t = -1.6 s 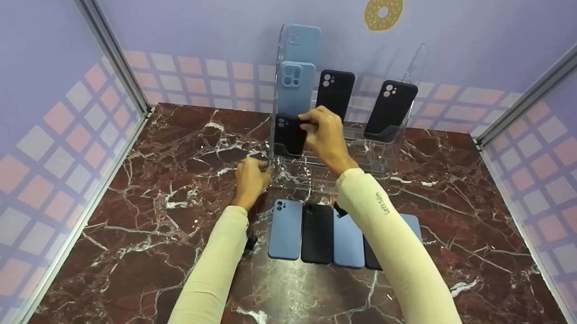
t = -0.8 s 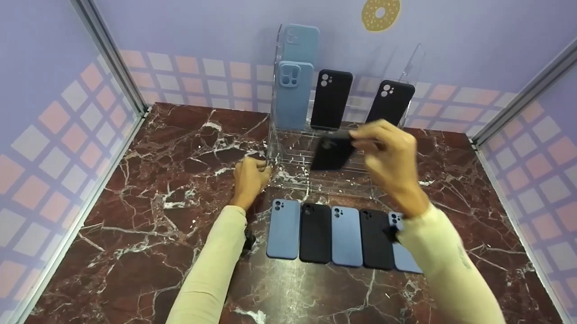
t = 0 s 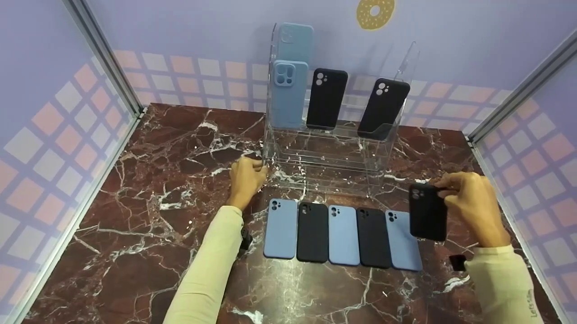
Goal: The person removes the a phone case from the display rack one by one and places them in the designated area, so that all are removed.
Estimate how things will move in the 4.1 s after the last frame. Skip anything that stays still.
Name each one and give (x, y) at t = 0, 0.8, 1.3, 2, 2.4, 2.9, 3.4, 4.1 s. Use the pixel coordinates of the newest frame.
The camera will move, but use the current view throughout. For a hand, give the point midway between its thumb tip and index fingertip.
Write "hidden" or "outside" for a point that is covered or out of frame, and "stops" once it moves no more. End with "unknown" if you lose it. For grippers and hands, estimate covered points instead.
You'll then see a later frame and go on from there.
black phone case: (428, 212) (440, 235) (435, 240) (433, 243) stops
right hand: (439, 190) (445, 202) (437, 208) (434, 210) (435, 209) (429, 171) (412, 112) (400, 87)

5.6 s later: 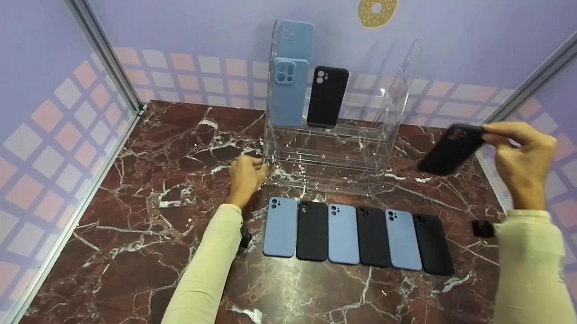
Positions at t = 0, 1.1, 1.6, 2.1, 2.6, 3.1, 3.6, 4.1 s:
black phone case: (452, 149) (471, 236) (463, 246) stops
right hand: (483, 129) (477, 203) (464, 212) (462, 214) (463, 215) (438, 197) (386, 182) (371, 177)

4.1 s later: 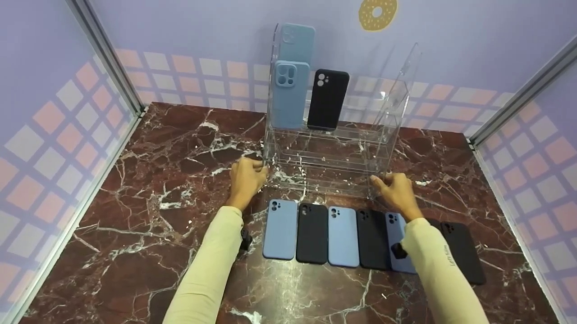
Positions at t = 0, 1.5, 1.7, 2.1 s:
left hand: (263, 162) (298, 104) (313, 85) (319, 78)

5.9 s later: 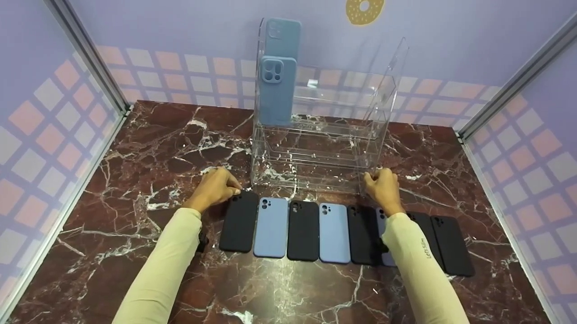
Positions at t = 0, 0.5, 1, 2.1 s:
left hand: (237, 186) (236, 186) (216, 132) (267, 64)

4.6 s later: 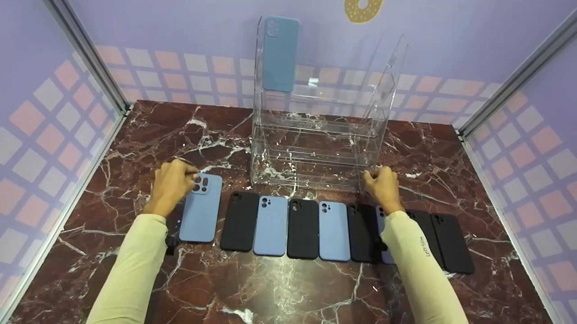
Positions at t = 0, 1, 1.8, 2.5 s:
light blue phone case with large camera cutouts: (201, 208) (208, 214) (213, 216) (213, 216)
left hand: (195, 170) (205, 177) (202, 157) (240, 42)

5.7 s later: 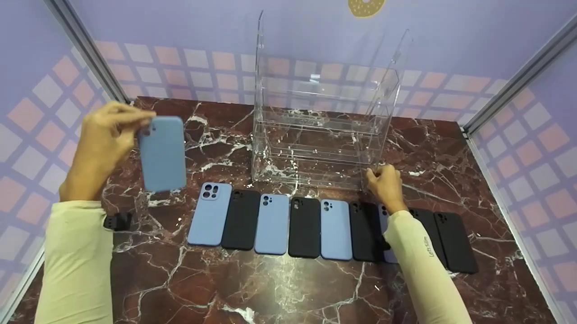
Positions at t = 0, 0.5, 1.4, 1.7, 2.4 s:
light blue phone case: (162, 154) (167, 200) (177, 210) stops
left hand: (145, 117) (164, 164) (179, 175) (180, 175) (184, 158)

